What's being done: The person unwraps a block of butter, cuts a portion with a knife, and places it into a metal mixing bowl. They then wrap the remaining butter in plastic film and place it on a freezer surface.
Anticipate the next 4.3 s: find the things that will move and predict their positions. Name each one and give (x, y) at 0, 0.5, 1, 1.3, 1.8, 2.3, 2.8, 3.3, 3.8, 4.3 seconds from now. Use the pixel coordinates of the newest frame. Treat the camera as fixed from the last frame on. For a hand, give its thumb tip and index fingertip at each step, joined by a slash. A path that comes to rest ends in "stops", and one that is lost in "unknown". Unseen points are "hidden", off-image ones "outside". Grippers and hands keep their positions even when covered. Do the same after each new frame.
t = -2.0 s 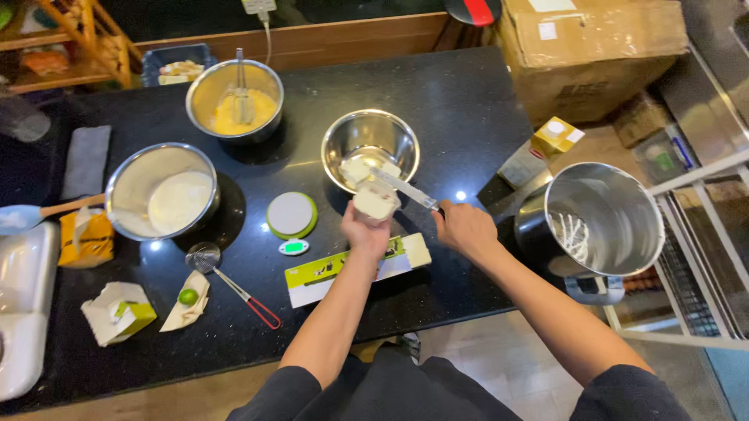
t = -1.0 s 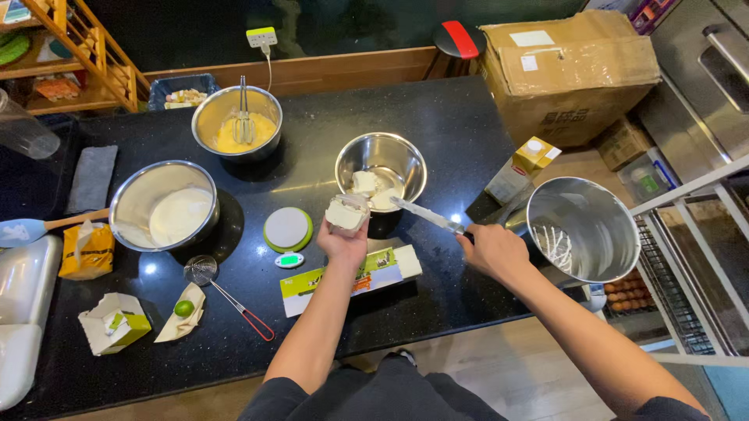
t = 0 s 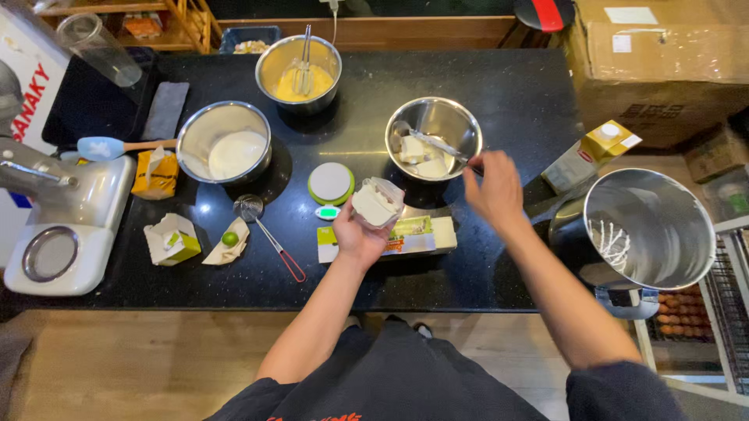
small butter block in clear wrapper: (376, 203) (397, 205) (417, 193) (420, 198) (421, 197) (419, 201) (497, 220) (531, 265) (528, 261) (519, 261)
long butter block: (442, 233) (442, 233) (442, 233) (442, 233) (442, 233) (442, 233) (442, 233) (456, 230) (440, 250) (477, 269)
green and white butter carton: (380, 240) (380, 240) (380, 240) (380, 240) (380, 240) (380, 240) (380, 240) (373, 238) (455, 268) (437, 298)
left hand: (354, 195)/(380, 182) (363, 193)/(396, 187) (394, 210)/(392, 178) (406, 221)/(394, 183) (401, 215)/(392, 192) (396, 217)/(390, 197) (432, 226)/(422, 192) (435, 241)/(440, 212) (439, 267)/(399, 221) (458, 277)/(422, 232)
right hand: (467, 175)/(475, 165) (395, 234)/(410, 200) (431, 216)/(428, 192) (439, 217)/(432, 190) (438, 215)/(433, 184) (433, 222)/(436, 183) (514, 236)/(519, 204) (549, 287)/(553, 253) (553, 281)/(550, 241) (542, 281)/(532, 245)

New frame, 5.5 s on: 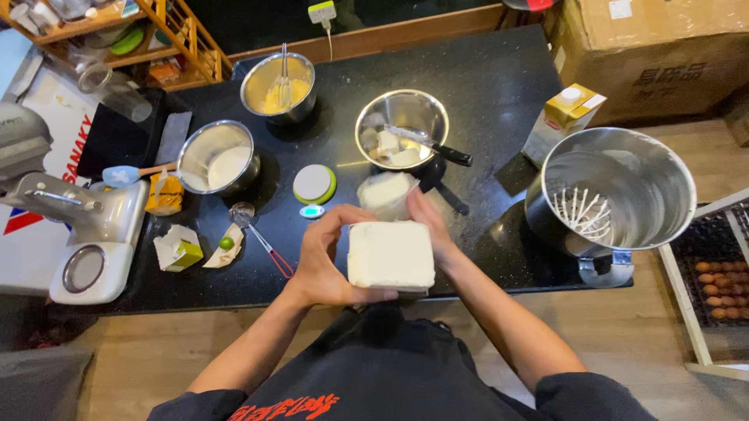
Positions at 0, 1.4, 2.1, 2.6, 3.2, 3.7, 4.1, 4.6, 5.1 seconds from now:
small butter block in clear wrapper: (387, 193) (389, 226) (321, 203) (53, 243) outside outside outside outside outside
long butter block: (391, 256) outside outside outside outside outside outside outside outside
left hand: (389, 294)/(375, 229) outside outside outside outside outside outside outside outside
right hand: (409, 196)/(392, 183) (400, 225)/(391, 216) (359, 209)/(357, 185) (142, 237)/(134, 215) outside outside outside outside outside

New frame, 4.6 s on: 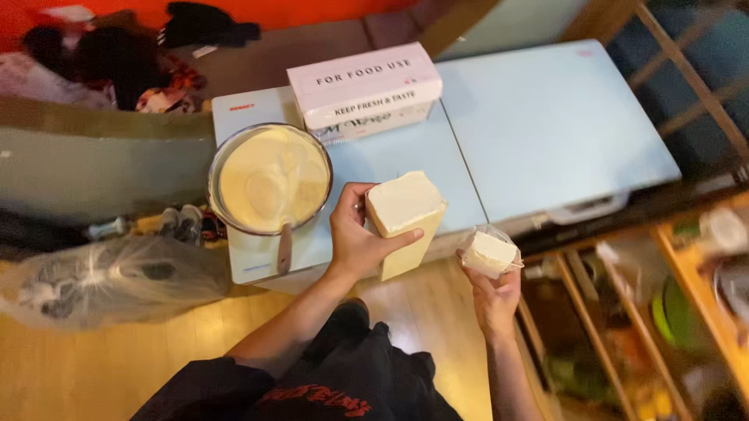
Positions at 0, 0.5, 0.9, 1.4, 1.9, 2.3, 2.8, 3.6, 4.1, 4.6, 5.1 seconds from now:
small butter block in clear wrapper: (490, 253) (460, 163) (444, 155) (431, 155) (436, 155) (438, 146) (438, 146) (438, 146) (432, 150) (503, 135) (518, 111)
long butter block: (406, 220) (371, 83) (397, 54) (403, 57) (406, 47) (423, 28) stops
plastic wrap dispenser box: (365, 94) (365, 94) (365, 94) (365, 94) (365, 94) (357, 87) (410, 73) (446, 49) (461, 29) (465, 18) (478, 31)
left hand: (417, 229)/(381, 190) (366, 155)/(321, 153) (355, 158)/(307, 161) (328, 158)/(287, 166) (339, 168)/(282, 173) (413, 188)/(395, 182) (403, 173)/(387, 166) (370, 66)/(357, 65) (373, 107)/(363, 98) (384, 102)/(370, 95) (386, 93)/(366, 106)
right hand: (472, 272)/(494, 241) (445, 187)/(463, 163) (435, 179)/(445, 156) (423, 179)/(430, 153) (436, 192)/(440, 151) (418, 84)/(415, 88) (453, 70)/(448, 70) (491, 85)/(497, 79) (430, 185)/(427, 138) (495, 164)/(503, 124) (473, 73)/(486, 82)

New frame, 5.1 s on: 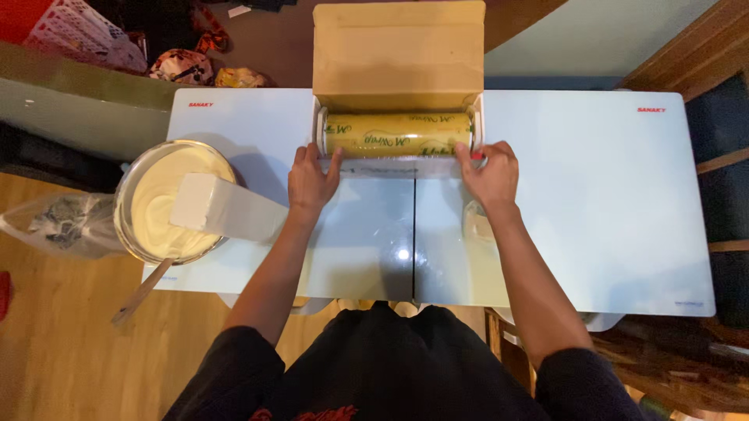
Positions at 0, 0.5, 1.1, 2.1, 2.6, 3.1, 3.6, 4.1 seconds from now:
small butter block in clear wrapper: (476, 222) (476, 222) (476, 222) (497, 218) (423, 271) (386, 234) (389, 227) (396, 226)
roll of plastic film: (398, 134) (395, 161) (388, 166) (395, 165) stops
left hand: (340, 151)/(319, 158) (328, 178)/(325, 182) (255, 81)/(269, 88) (341, 277)/(334, 289) (344, 274)/(337, 284) (365, 284)/(362, 283) (402, 255)/(401, 247) (382, 264)/(410, 242)
right hand: (456, 146)/(474, 157) (453, 182)/(465, 197) (496, 98)/(489, 121) (484, 238)/(523, 202) (421, 288)/(449, 253) (394, 223)/(400, 241) (426, 237)/(418, 249) (419, 262)/(421, 272)

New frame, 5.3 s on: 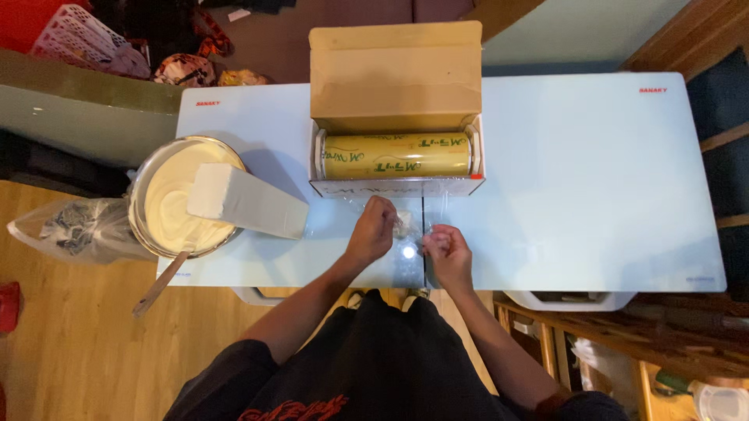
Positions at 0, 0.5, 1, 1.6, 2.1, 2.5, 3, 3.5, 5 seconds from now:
small butter block in clear wrapper: (403, 223) (384, 227) (386, 218) (390, 213) (395, 211) (395, 210) (395, 209) (391, 211) (445, 243)
left hand: (393, 217)/(390, 213) (375, 205)/(374, 204) (369, 219)/(341, 213) (389, 208)/(383, 206) (393, 205)/(388, 203) (376, 201)/(382, 199) (389, 197)/(395, 201) (379, 196)/(384, 192) (428, 241)/(423, 222)
right hand: (428, 239)/(435, 229) (381, 240)/(378, 210) (387, 225)/(389, 204) (469, 183)/(470, 175) (429, 188)/(428, 178) (310, 191)/(313, 182) (428, 198)/(420, 198) (403, 192)/(397, 192) (455, 227)/(447, 227)

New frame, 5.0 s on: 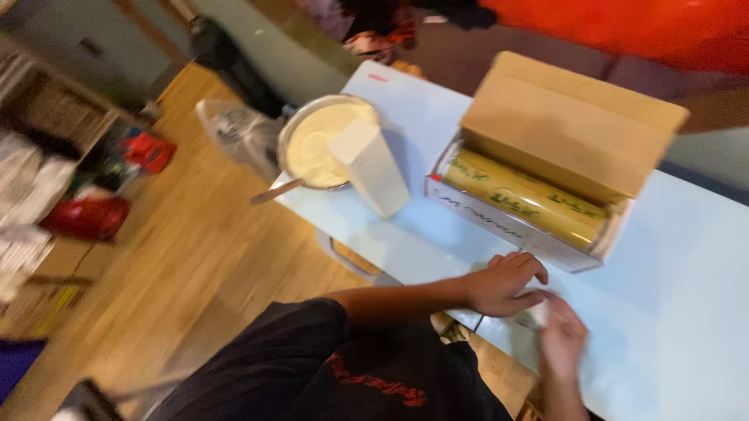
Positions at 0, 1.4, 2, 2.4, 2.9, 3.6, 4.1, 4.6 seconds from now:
small butter block in clear wrapper: (538, 310) (634, 311) stops
long butter block: (370, 166) (370, 166) (370, 166) (370, 166) (370, 166) (377, 157) (355, 196) (427, 334)
roll of plastic film: (527, 199) (522, 183) (506, 213) (509, 183) stops
left hand: (535, 298)/(539, 278) (461, 171)/(446, 157) (486, 77)/(482, 81) (358, 278)/(359, 281) (391, 281)/(383, 282) (401, 187)/(365, 173) (364, 231)/(350, 207) (409, 362)/(424, 335)
right hand: (559, 301)/(549, 296) (577, 225)/(580, 240) (695, 152)/(673, 172) (483, 357)/(487, 367) (493, 346)/(494, 351) (473, 358)/(469, 363) (421, 314)/(428, 315) (417, 345)/(435, 328)

